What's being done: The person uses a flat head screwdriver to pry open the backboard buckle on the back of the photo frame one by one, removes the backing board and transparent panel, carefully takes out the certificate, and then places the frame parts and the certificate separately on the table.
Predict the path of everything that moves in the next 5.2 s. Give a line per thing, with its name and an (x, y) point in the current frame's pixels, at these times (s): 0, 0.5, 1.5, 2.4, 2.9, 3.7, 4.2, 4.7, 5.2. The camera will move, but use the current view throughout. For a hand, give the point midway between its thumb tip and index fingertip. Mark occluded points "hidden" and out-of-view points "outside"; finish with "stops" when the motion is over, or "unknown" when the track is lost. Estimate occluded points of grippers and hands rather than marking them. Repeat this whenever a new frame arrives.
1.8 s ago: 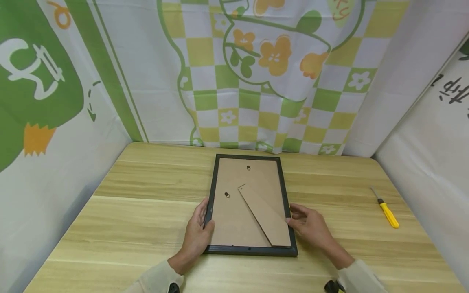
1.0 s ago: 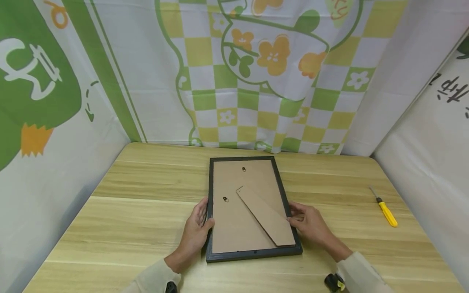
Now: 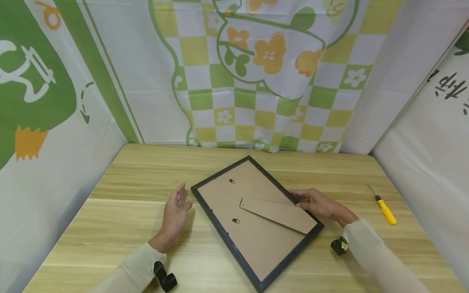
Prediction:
left hand: (183, 191) (187, 188) (198, 196) (195, 204) (194, 207) (195, 206) (195, 205) (194, 206) (192, 207)
right hand: (285, 197) (281, 194) (285, 190) (296, 193) (296, 195) (293, 192) (269, 186) (248, 198) (247, 201)

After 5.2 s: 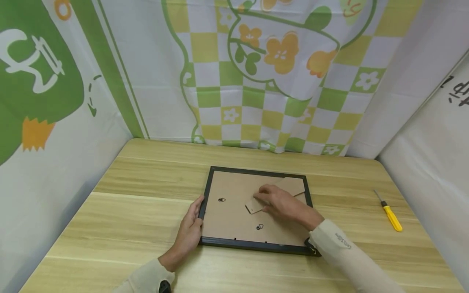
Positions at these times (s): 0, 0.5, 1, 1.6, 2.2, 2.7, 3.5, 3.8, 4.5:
brown backing board with stand: (259, 207) (259, 207) (259, 206) (259, 207) (262, 201) (264, 210) (260, 216) stops
right hand: (252, 201) (252, 200) (252, 200) (253, 199) (256, 194) (259, 203) (257, 203) (266, 196) (279, 195)

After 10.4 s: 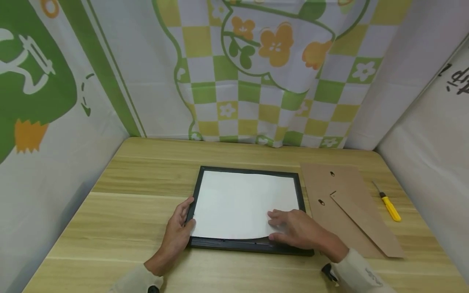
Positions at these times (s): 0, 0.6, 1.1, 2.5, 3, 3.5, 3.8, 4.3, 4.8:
black photo frame: (250, 208) (250, 208) (249, 209) (247, 239) stops
certificate with pink border: (248, 204) (248, 206) (250, 198) (256, 158) (251, 160) (251, 167) stops
left hand: (189, 206) (189, 207) (189, 208) (180, 234) stops
right hand: (261, 227) (289, 218) (296, 200) (288, 150) (283, 162) (284, 172) stops

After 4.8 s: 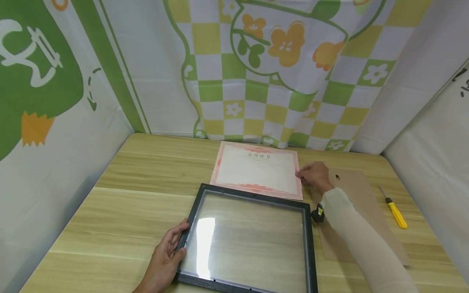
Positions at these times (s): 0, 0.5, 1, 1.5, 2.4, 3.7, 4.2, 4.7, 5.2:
right hand: (290, 173) (289, 174) (291, 171) (265, 182) (225, 259) (224, 267) (225, 268) (226, 270) (231, 285)

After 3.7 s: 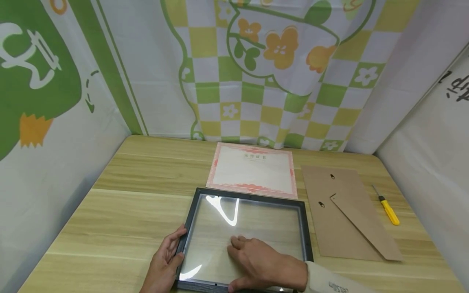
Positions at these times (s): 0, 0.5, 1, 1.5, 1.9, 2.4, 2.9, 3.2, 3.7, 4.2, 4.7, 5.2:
transparent panel: (246, 239) (247, 240) (246, 240) (246, 239) (245, 240) (246, 234) (264, 209) (271, 179) (270, 162) (270, 153) (243, 144) (222, 143)
left hand: (181, 239) (181, 239) (181, 239) (179, 238) (176, 244) (180, 246) (180, 246) (177, 248) (175, 250) stops
right hand: (222, 265) (222, 266) (224, 268) (229, 282) (231, 289) (230, 260) (258, 212) (281, 178) (305, 158) (293, 141) (257, 132) (242, 126)

